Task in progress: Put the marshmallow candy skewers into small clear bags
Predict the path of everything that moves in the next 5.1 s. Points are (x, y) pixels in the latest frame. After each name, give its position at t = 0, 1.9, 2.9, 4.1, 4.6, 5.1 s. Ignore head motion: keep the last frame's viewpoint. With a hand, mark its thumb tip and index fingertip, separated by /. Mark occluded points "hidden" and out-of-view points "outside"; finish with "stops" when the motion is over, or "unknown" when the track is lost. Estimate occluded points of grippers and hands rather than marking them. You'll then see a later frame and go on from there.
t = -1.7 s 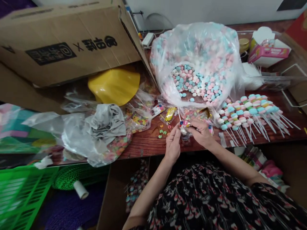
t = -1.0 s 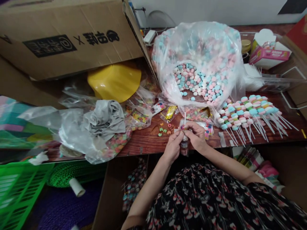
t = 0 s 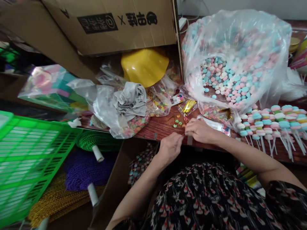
bagged marshmallow skewer: hidden (191, 121) (207, 129) (216, 141) (210, 152) (215, 130)
gold twist tie: hidden hidden (226, 123) (222, 132) (222, 147) (217, 140)
left hand: (182, 139)/(183, 143) (195, 117)/(194, 119) (216, 123)/(214, 124) (227, 138)/(223, 140) (221, 160)/(221, 159) (220, 136)/(216, 134)
right hand: (187, 132)/(188, 136) (197, 119)/(197, 111) (230, 129)/(228, 129) (224, 138)/(224, 139) (225, 156)/(223, 156) (223, 134)/(221, 136)

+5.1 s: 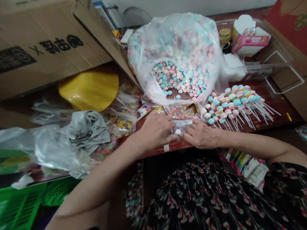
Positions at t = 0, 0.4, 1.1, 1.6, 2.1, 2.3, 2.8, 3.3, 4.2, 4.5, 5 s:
bagged marshmallow skewer: (178, 132) (172, 122) (143, 194) hidden hidden hidden hidden hidden hidden hidden hidden
gold twist tie: (183, 141) (178, 137) (139, 168) hidden hidden hidden hidden hidden hidden hidden hidden
marshmallow candy skewer: hidden hidden hidden hidden hidden hidden (210, 114) (210, 114) (210, 114) (189, 112) (190, 106)
left hand: (181, 137)/(178, 136) (177, 118)/(178, 110) (145, 179)/(149, 175) (130, 178)/(134, 170) (185, 135)/(187, 132) (183, 131)/(185, 130) (185, 129)/(187, 126) (184, 129)/(187, 126) (183, 125)/(184, 127) (183, 124)/(183, 127) (183, 128)/(184, 126)
right hand: (186, 133)/(187, 135) (180, 129)/(182, 133) (142, 172)/(146, 172) (169, 155)/(170, 159) (200, 146)/(199, 149) (206, 141)/(205, 145) (216, 127)/(217, 129) (216, 124)/(215, 127) (215, 128)/(214, 131) (196, 126)/(198, 130) (195, 123)/(201, 124)

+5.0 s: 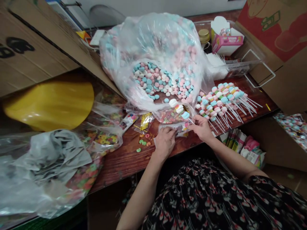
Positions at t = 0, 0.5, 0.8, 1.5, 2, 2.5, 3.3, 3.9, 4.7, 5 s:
marshmallow candy skewer: (180, 110) (187, 108) (201, 113) (197, 128) (196, 130) (193, 131) (188, 128) (188, 130) (186, 130) (185, 130)
left hand: (176, 132)/(176, 130) (176, 130)/(174, 133) (174, 130)/(176, 129) (176, 130)/(176, 129) (177, 131)/(177, 131) (176, 132)/(178, 131) (178, 132)/(183, 127) (190, 139)/(187, 135) (189, 143)/(187, 135) (188, 136)/(185, 132)
right hand: (187, 126)/(193, 126) (193, 123)/(200, 124) (210, 124)/(214, 127) (212, 131)/(215, 135) (214, 132)/(215, 135) (213, 126)/(211, 129) (209, 128)/(206, 131) (208, 128)/(207, 130) (204, 121)/(205, 123) (205, 124)/(205, 125)

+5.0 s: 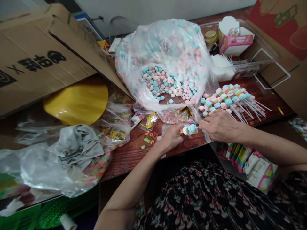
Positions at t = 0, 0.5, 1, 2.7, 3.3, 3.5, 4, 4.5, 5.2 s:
marshmallow candy skewer: (186, 130) (187, 134) (188, 127) (193, 134) (186, 131) (186, 130) (185, 133) stops
small clear printed bag: (179, 132) (181, 138) (180, 132) (190, 137) (179, 133) (178, 131) (176, 139) (176, 138) (178, 137)
left hand: (189, 137)/(187, 133) (195, 152)/(186, 145) (188, 136)/(186, 132) (193, 142)/(193, 137) (179, 142)/(180, 136) (183, 143)/(185, 138) (184, 150)/(179, 143) (187, 148)/(181, 142) (187, 144)/(183, 140)

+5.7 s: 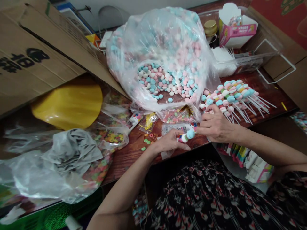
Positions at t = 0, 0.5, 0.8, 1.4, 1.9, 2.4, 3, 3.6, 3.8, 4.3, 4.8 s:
marshmallow candy skewer: (185, 137) (184, 141) (188, 136) (187, 134) (189, 137) (191, 142) (191, 143) (190, 143) (190, 143) (189, 131) (190, 136)
small clear printed bag: (177, 142) (173, 151) (181, 139) (179, 139) (180, 141) (183, 147) (184, 147) (185, 145) (184, 145) (183, 132) (182, 140)
left hand: (191, 150)/(183, 144) (190, 157)/(186, 148) (188, 149)/(190, 136) (181, 143)/(181, 140) (190, 152)/(188, 145) (190, 165)/(186, 154) (191, 165)/(187, 154) (197, 157)/(195, 149) (197, 156)/(193, 150) (181, 137)/(184, 129) (192, 147)/(190, 141)
right hand: (201, 128)/(199, 132) (199, 132)/(199, 135) (203, 131)/(203, 132) (202, 125)/(201, 128) (206, 129)/(204, 131) (207, 131)/(205, 133) (209, 134)/(208, 137) (207, 136)/(207, 139) (205, 139)/(207, 141) (202, 128)/(204, 131) (207, 130)/(204, 132)

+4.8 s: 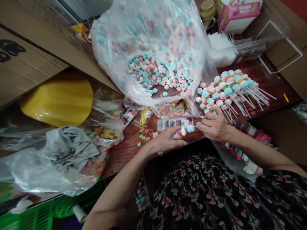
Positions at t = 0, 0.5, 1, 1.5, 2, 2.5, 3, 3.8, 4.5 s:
marshmallow candy skewer: (184, 131) (181, 136) (180, 137) (177, 133) (176, 135) (173, 140) (174, 140) (167, 146) (171, 130)
small clear printed bag: (177, 135) (177, 137) (177, 137) (173, 134) (174, 136) (171, 141) (174, 140) (164, 148) (171, 133)
left hand: (186, 142)/(185, 136) (188, 144)/(188, 138) (186, 142)/(183, 137) (176, 138)/(178, 135) (180, 141)/(180, 137) (180, 150)/(181, 142) (179, 144)/(180, 140) (172, 139)/(173, 139) (166, 126)/(168, 125)
right hand: (201, 125)/(198, 127) (197, 131)/(197, 133) (194, 136)/(196, 139) (195, 131)/(193, 133) (190, 131)/(190, 134) (187, 132)/(186, 135) (183, 134)/(184, 137) (182, 131)/(183, 134) (173, 128)/(171, 130)

